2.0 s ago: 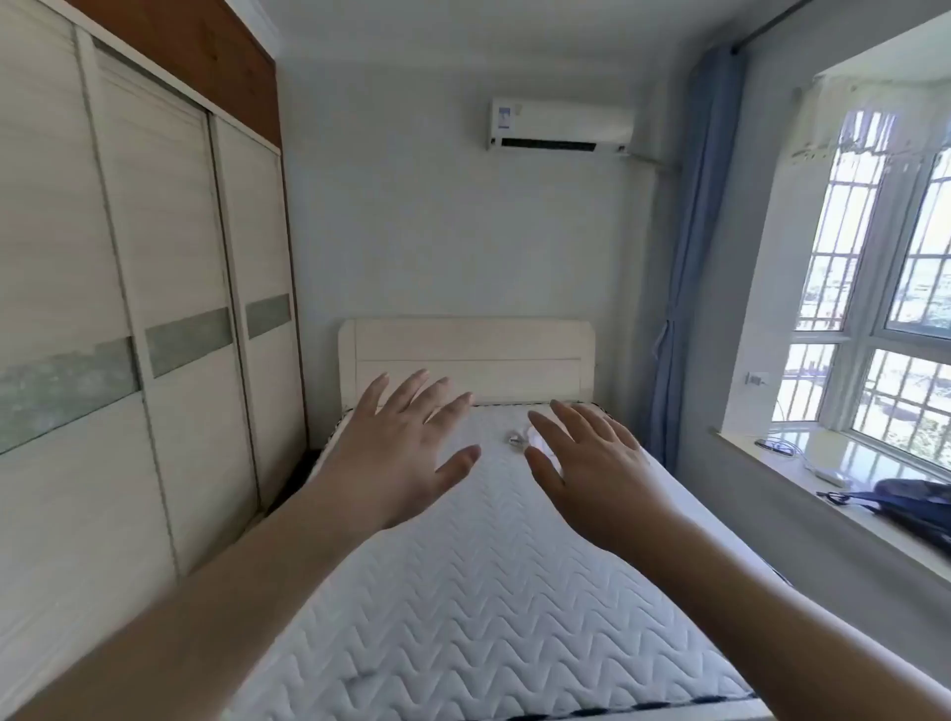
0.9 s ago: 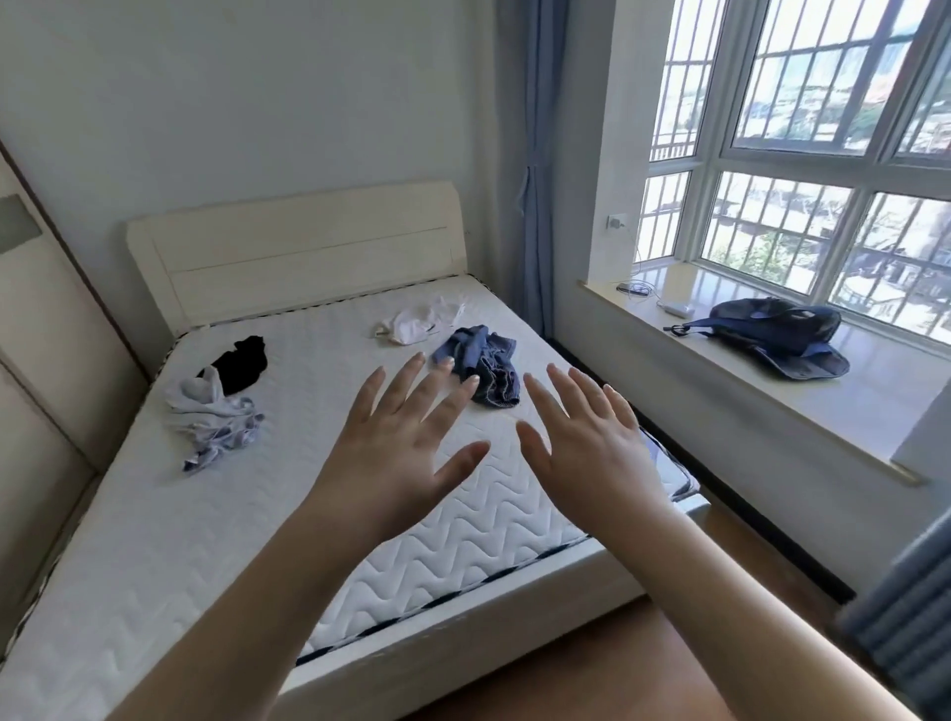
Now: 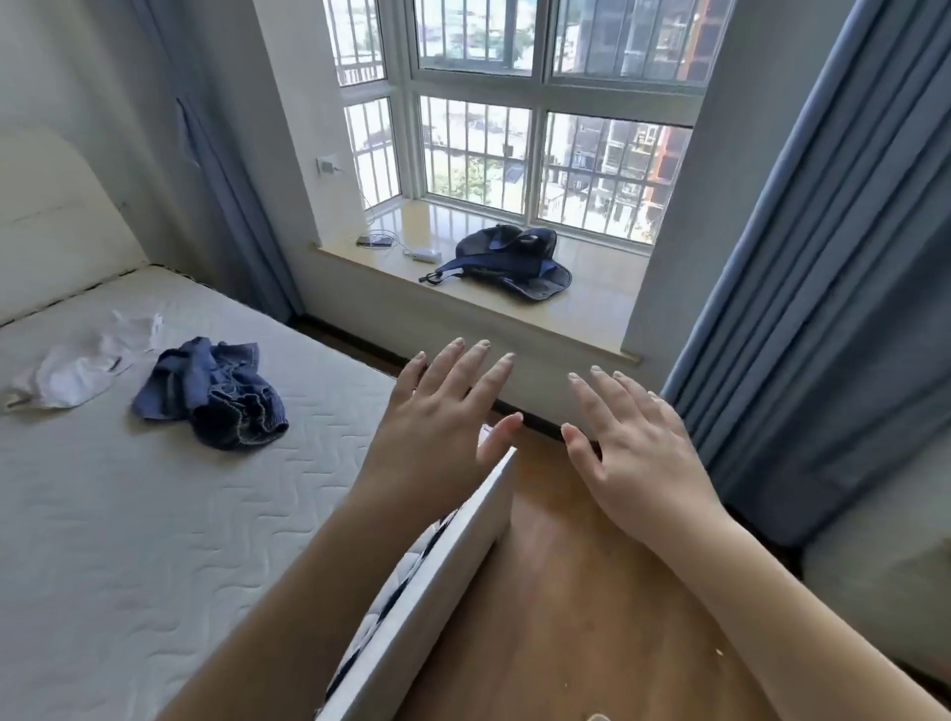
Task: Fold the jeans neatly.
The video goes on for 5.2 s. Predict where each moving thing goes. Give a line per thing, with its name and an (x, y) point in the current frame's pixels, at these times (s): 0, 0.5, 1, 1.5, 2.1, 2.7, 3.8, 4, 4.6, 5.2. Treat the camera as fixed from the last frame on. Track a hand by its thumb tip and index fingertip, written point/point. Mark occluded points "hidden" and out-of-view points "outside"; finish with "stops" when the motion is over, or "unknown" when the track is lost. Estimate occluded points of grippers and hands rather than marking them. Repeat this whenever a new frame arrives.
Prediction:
left hand: (520, 409)/(511, 344) (676, 313)/(666, 272) (611, 255)/(604, 221) (566, 217)/(559, 194) (547, 198)/(527, 189) (453, 199)/(432, 197) (326, 226)/(299, 219) (309, 241)/(283, 246) (253, 286)/(223, 289) (236, 333)/(210, 342)
right hand: (568, 421)/(572, 365) (705, 329)/(702, 298) (629, 273)/(629, 250) (586, 235)/(585, 219) (565, 211)/(557, 201) (467, 204)/(456, 195) (325, 210)/(306, 205) (302, 226)/(279, 222) (241, 261)/(215, 263) (212, 316)/(186, 327)

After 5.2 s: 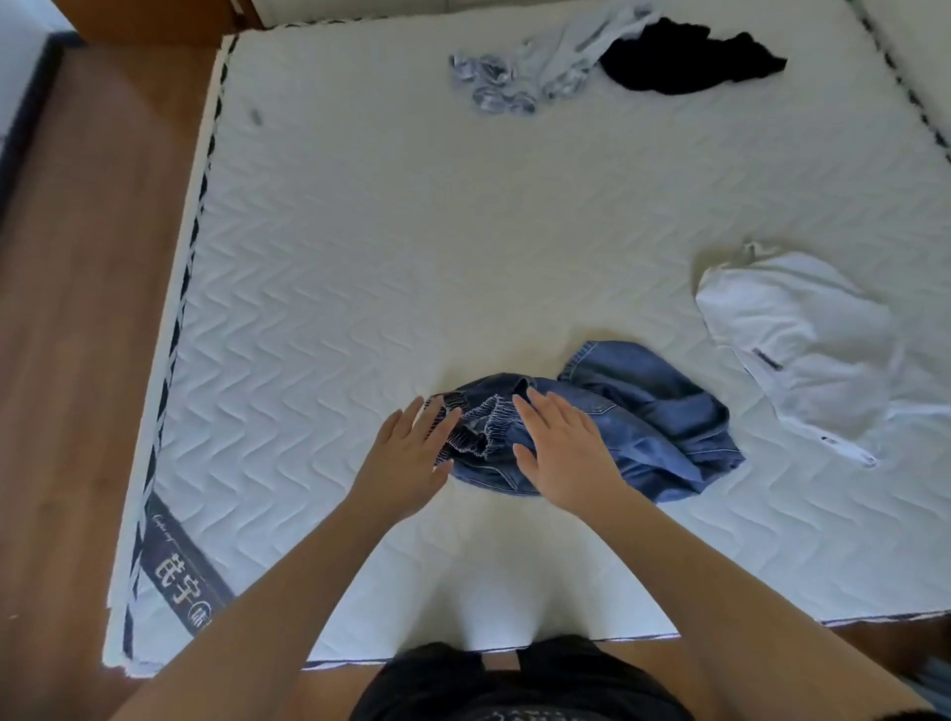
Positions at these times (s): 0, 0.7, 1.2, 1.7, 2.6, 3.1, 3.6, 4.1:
blue denim jeans: (621, 424) (621, 424) (621, 424) (597, 404) (612, 404) (596, 325) (569, 197) outside
left hand: (450, 454)/(453, 404) (432, 450)/(428, 424) (444, 456)/(431, 440) (428, 455)/(428, 453) (424, 348)/(424, 345) (350, 124)/(355, 116) unknown
right hand: (515, 441)/(520, 390) (497, 423)/(480, 397) (522, 414)/(510, 408) (569, 432)/(572, 425) (704, 337)/(716, 330) (888, 111)/(909, 102) outside unknown

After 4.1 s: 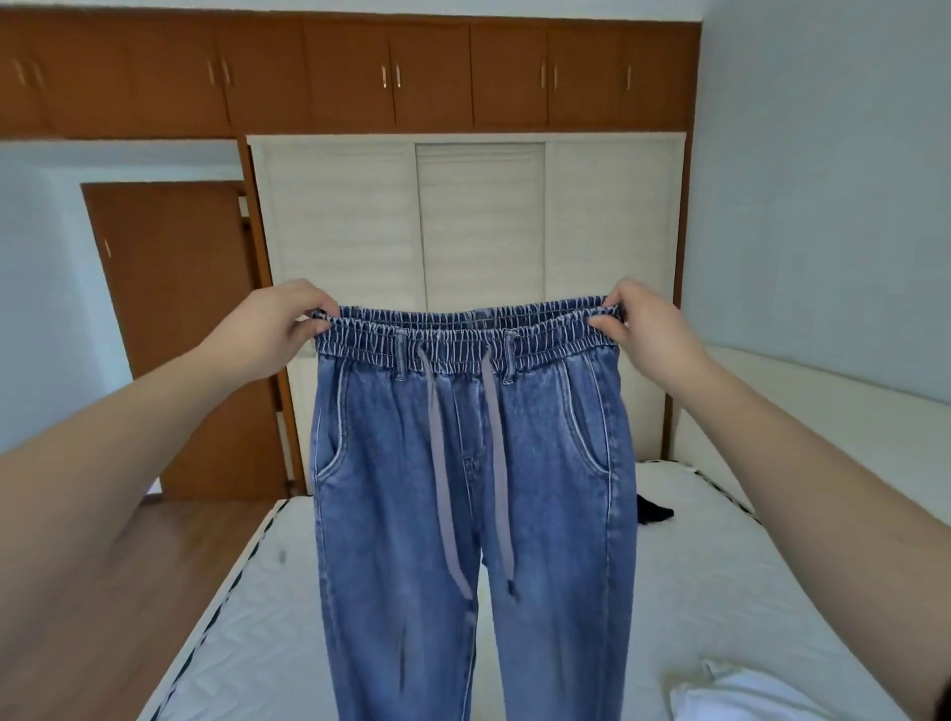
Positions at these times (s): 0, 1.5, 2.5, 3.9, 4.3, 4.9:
blue denim jeans: (475, 520) (370, 551) (303, 581) (369, 582) (413, 525) (388, 516)
left hand: (321, 322)/(334, 315) (185, 338)/(198, 342) (290, 355)/(293, 342) (317, 368)/(329, 366) (348, 379)/(324, 314) (311, 315)/(292, 282)
right hand: (590, 315)/(606, 308) (492, 339)/(503, 339) (313, 350)/(322, 351) (413, 417)/(424, 403) (419, 308)/(431, 307) (407, 326)/(414, 318)

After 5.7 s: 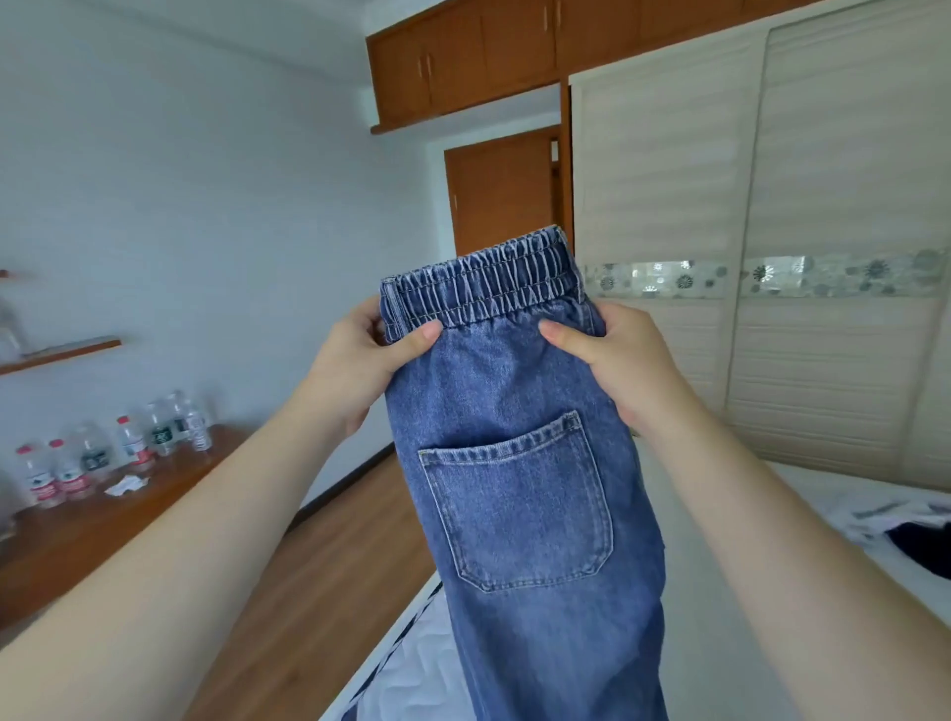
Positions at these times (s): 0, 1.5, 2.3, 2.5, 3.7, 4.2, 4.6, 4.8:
blue denim jeans: (528, 520) outside outside outside (105, 400) (176, 382) (259, 371) (286, 364)
left hand: (437, 326)/(430, 303) outside outside outside (84, 337)/(96, 326) (176, 329)/(191, 309) (267, 322)/(285, 305) (297, 318)/(313, 302)
right hand: (538, 323)/(539, 310) outside outside outside (136, 338)/(147, 336) (207, 330)/(220, 328) (282, 325)/(288, 321) (304, 318)/(315, 316)

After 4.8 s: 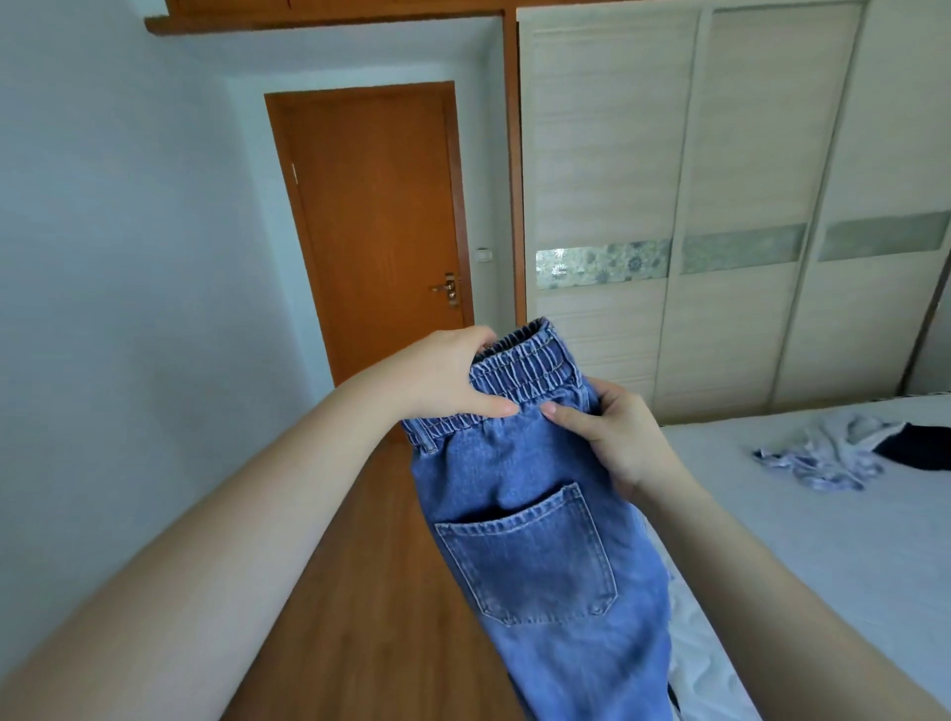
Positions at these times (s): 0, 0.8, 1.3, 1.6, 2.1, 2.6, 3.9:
blue denim jeans: (542, 557) (508, 442) (553, 388) (575, 385) (587, 396) (582, 378) (734, 400)
left hand: (519, 409)/(506, 352) (530, 352)/(541, 325) (577, 298)/(588, 277) (597, 305)/(607, 286) (608, 308)/(619, 295) (598, 284)/(605, 271) (678, 311)/(698, 313)
right hand: (542, 404)/(539, 388) (550, 343)/(549, 334) (595, 335)/(606, 336) (625, 342)/(626, 341) (649, 431)/(644, 458) (668, 417)/(648, 417) (872, 363)/(872, 378)

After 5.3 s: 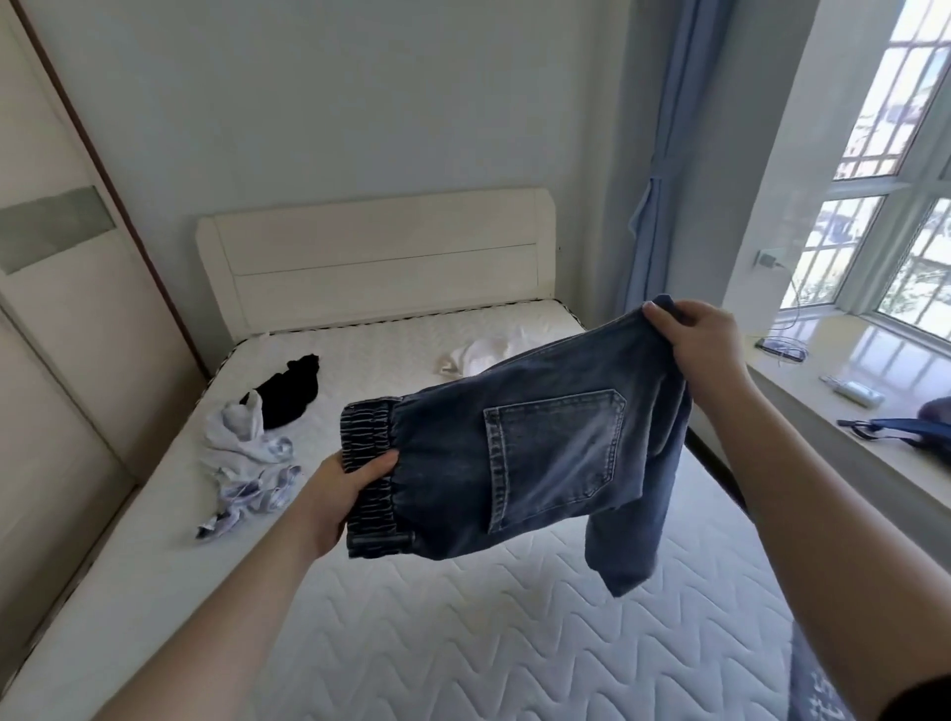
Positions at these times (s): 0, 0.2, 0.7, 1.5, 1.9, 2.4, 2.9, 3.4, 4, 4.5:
blue denim jeans: (587, 446) (592, 461) (503, 580) (398, 658) (405, 676) (420, 653) (414, 656) (397, 661) stops
left hand: (402, 453)/(402, 445) (399, 465)/(403, 457) (276, 607)/(289, 602) outside (197, 702)/(190, 705) (213, 707)/(196, 713) (211, 707)/(191, 702) outside/(161, 703) outside outside/(313, 720)
right hand: (647, 300)/(647, 309) (639, 302)/(641, 318) (474, 477)/(489, 494) (344, 549)/(345, 562) (344, 564)/(343, 574) (310, 672)/(308, 656) outside/(302, 677) outside/(277, 707) outside/(328, 700) (372, 720)/(372, 682)

